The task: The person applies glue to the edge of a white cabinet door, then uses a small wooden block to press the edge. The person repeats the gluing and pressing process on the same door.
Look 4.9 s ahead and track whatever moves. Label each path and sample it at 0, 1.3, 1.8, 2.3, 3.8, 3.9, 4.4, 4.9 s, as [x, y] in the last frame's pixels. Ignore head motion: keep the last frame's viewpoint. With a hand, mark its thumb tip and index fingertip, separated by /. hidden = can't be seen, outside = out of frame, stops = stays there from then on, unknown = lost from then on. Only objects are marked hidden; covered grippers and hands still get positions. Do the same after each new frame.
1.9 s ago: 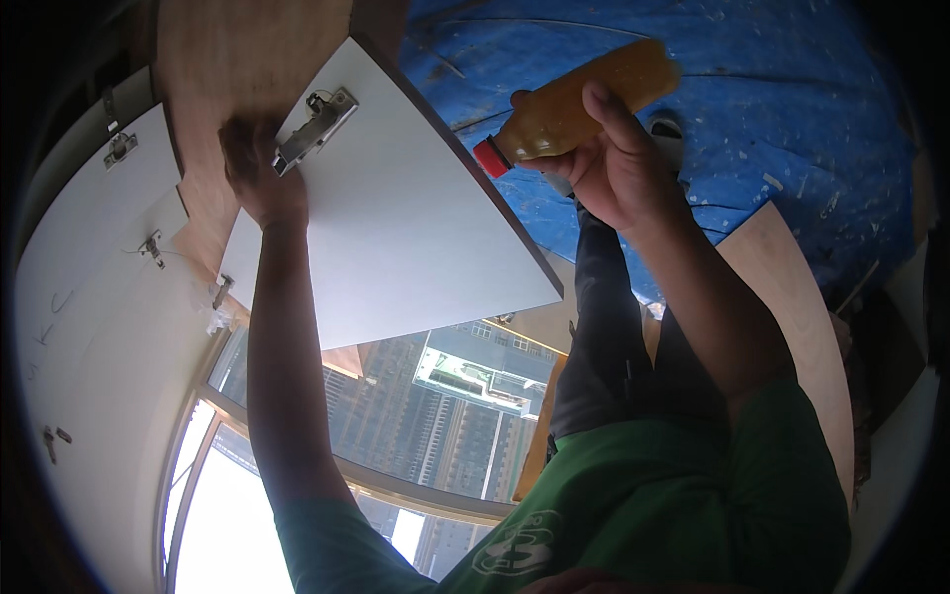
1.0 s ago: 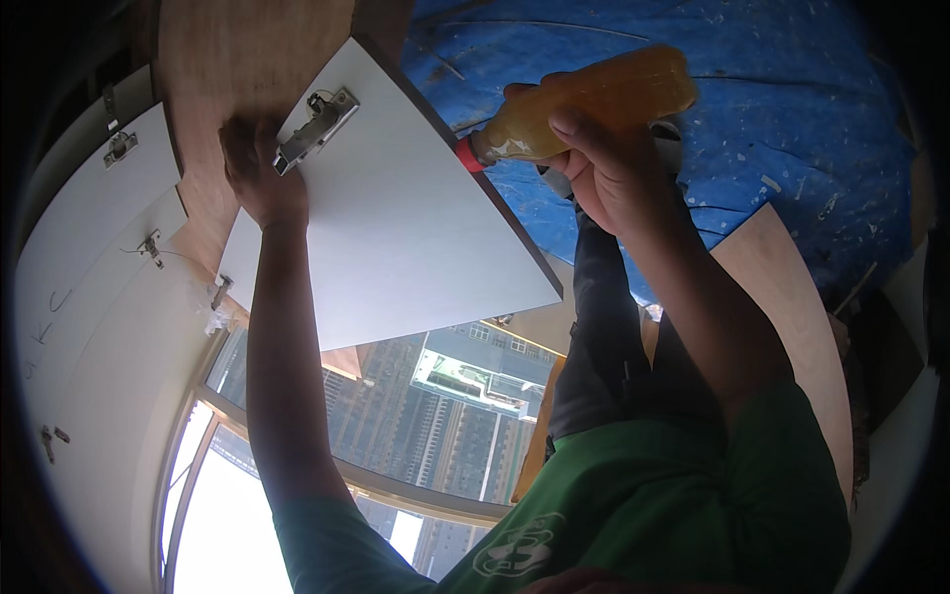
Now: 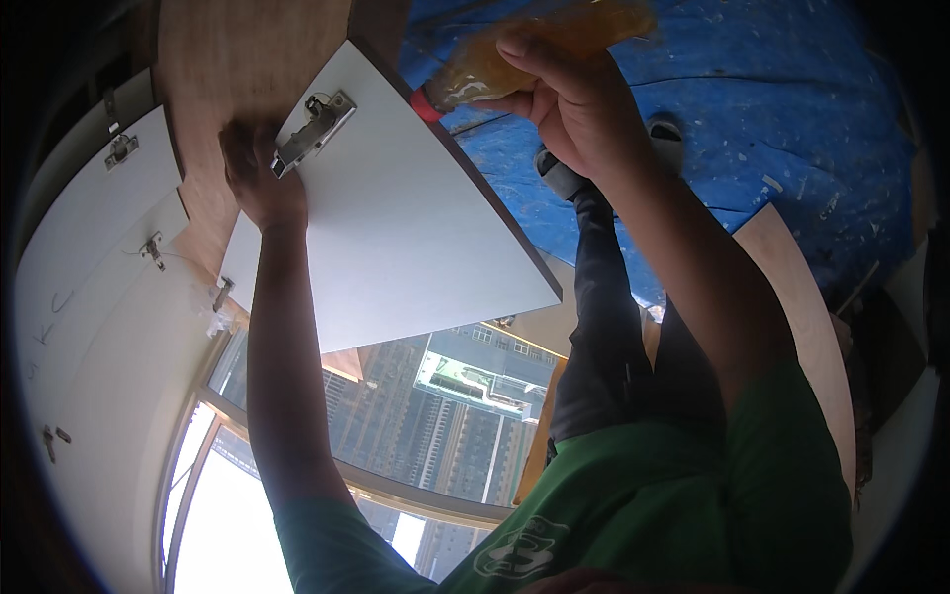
plastic bottle of amber glue with red cap: [534, 45] [567, 90] [633, 147] [660, 146] [600, 150] [610, 161] [600, 144] [606, 159]
left hand: [268, 139]/[262, 118] [271, 138]/[261, 117] [267, 141]/[260, 119] [267, 139]/[262, 116] [261, 137]/[256, 114] [261, 135]/[255, 114] [258, 138]/[238, 124] [263, 138]/[227, 131]
right hand: [509, 54]/[498, 22] [543, 97]/[533, 66] [642, 159]/[607, 122] [623, 188]/[619, 116] [596, 166]/[580, 129] [598, 170]/[581, 133] [583, 155]/[566, 114] [591, 165]/[572, 127]

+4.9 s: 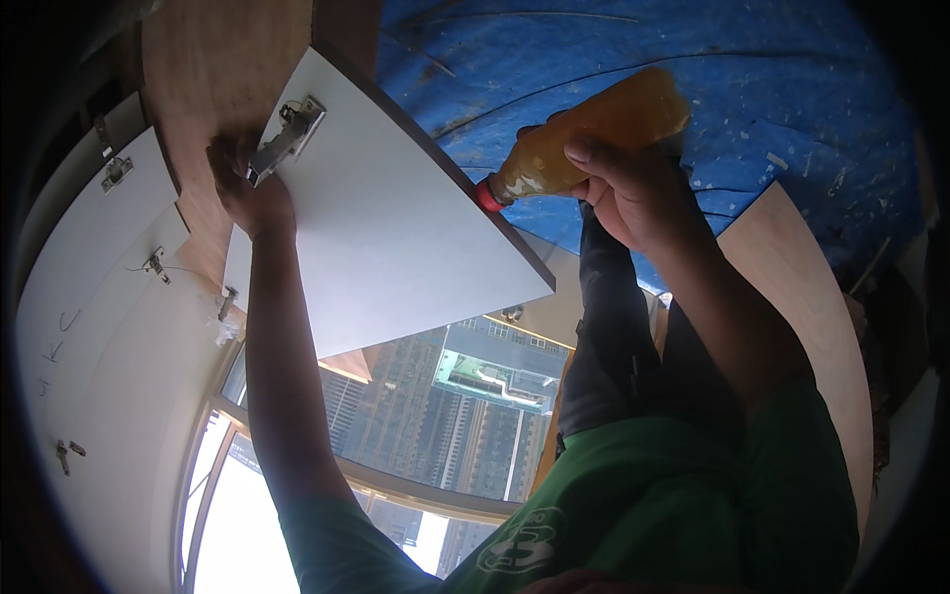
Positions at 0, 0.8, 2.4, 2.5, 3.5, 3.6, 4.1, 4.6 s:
plastic bottle of amber glue with red cap: [588, 137] [600, 148] [363, 15] [362, 15] [601, 151] [599, 156] [603, 177] [606, 163]
left hand: [251, 145]/[216, 142] [253, 148]/[216, 142] [256, 152]/[247, 132] [256, 151]/[248, 131] [249, 146]/[226, 136] [249, 144]/[225, 136] [250, 143]/[216, 141] [248, 142]/[215, 138]
right hand: [569, 143]/[552, 107] [595, 154]/[574, 125] outside outside [615, 129]/[575, 128] [614, 136]/[574, 133] [614, 173]/[579, 154] [588, 174]/[569, 137]

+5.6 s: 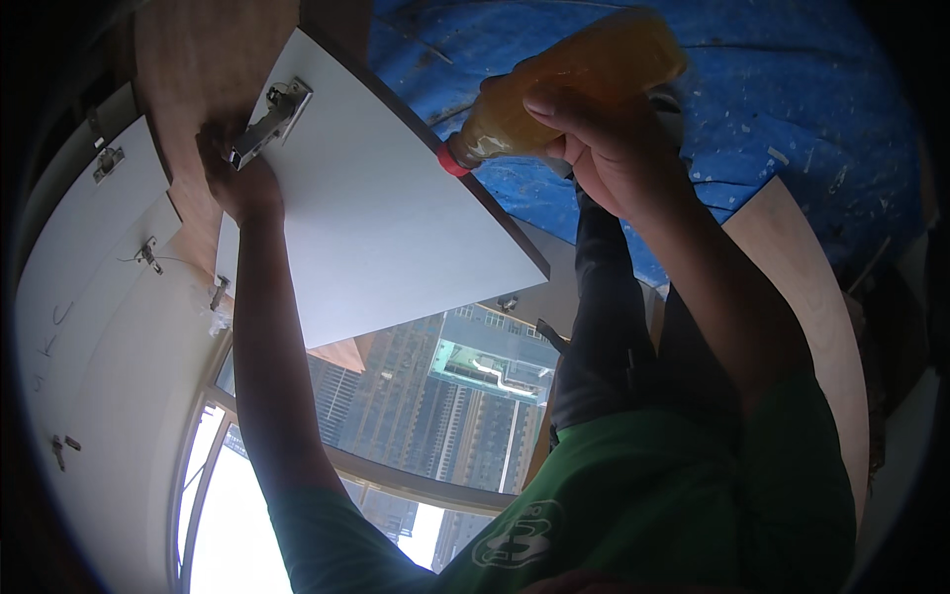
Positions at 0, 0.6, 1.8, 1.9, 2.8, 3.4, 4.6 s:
plastic bottle of amber glue with red cap: [568, 88] [608, 160] [657, 192] [673, 201] [612, 187] [619, 189] [603, 159]
right hand: [532, 110]/[523, 68] [592, 176]/[578, 140] [623, 233]/[619, 156] [620, 242]/[631, 153] [634, 170]/[596, 161] [617, 200]/[596, 167] [592, 173]/[577, 130]

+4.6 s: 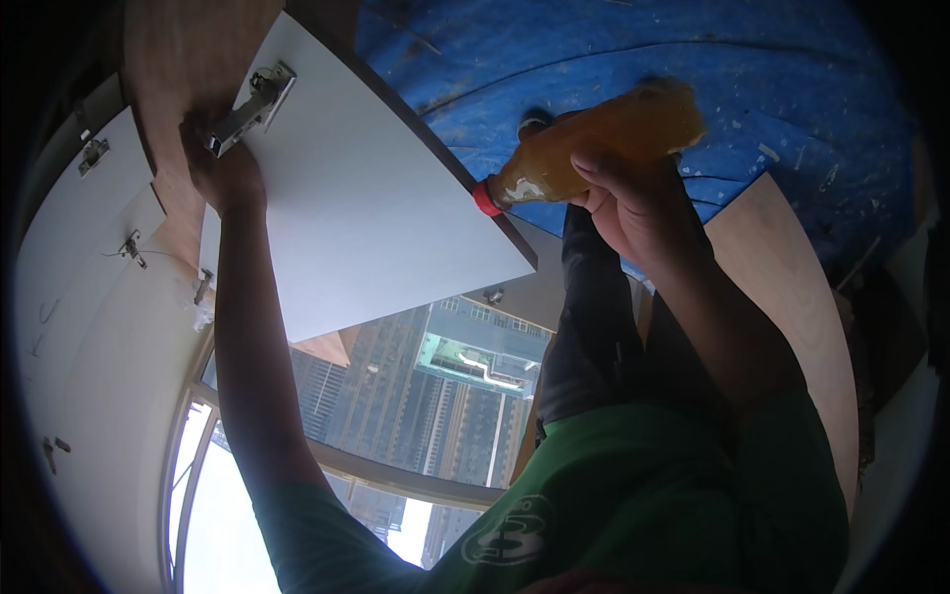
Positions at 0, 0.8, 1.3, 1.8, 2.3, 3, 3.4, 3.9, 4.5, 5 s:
plastic bottle of amber glue with red cap: [594, 146] [627, 213] [620, 205] [616, 202] [628, 219] [626, 222] [618, 218] [670, 212] [653, 196] [614, 201]
right hand: [582, 159]/[567, 117] [622, 229]/[605, 190] [644, 194]/[601, 183] [633, 199]/[599, 180] [616, 235]/[604, 194] [644, 216]/[606, 200] [634, 206]/[601, 196] [628, 252]/[640, 174] [657, 214]/[632, 169] [628, 202]/[601, 184]

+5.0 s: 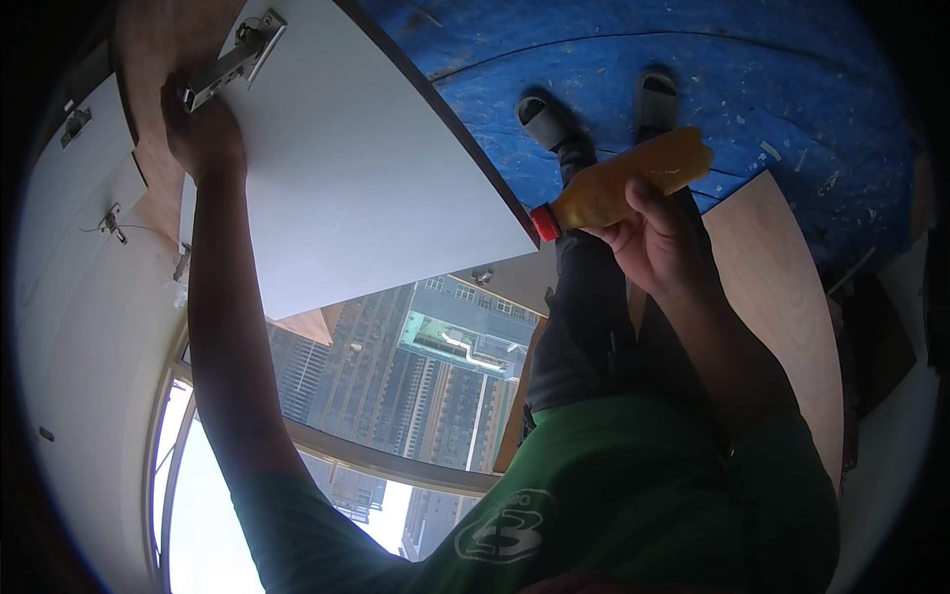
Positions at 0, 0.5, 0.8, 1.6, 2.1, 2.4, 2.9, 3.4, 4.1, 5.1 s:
plastic bottle of amber glue with red cap: [625, 181] [640, 201] [636, 187] [631, 160] [628, 161] [641, 206] [631, 201] [634, 181] [581, 51] [581, 50]
right hand: [641, 183]/[611, 162] [627, 229]/[618, 172] [617, 219]/[609, 161] [605, 181]/[597, 133] [603, 185]/[596, 140] [621, 232]/[616, 190] [632, 214]/[617, 180] [618, 208]/[608, 157] [551, 72]/[543, 31] [545, 72]/[539, 26]

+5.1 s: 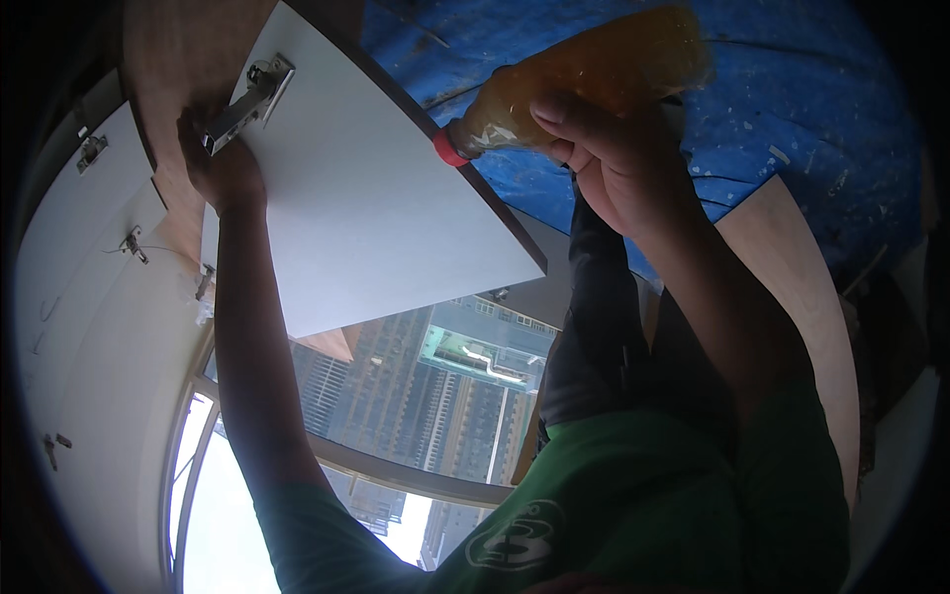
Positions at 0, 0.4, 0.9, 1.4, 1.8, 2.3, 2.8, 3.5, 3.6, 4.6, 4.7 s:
plastic bottle of amber glue with red cap: [576, 85] [589, 110] [623, 177] [646, 215] [605, 157] [669, 153] [659, 155] [627, 195] [629, 197] [580, 95] [555, 51]
right hand: [540, 113]/[536, 60] [567, 133]/[557, 86] [607, 202]/[600, 154] [636, 236]/[630, 193] [624, 148]/[587, 133] [620, 190]/[632, 124] [626, 188]/[622, 128] [622, 202]/[607, 160] [623, 211]/[611, 167] [560, 122]/[546, 75] [525, 74]/[514, 33]

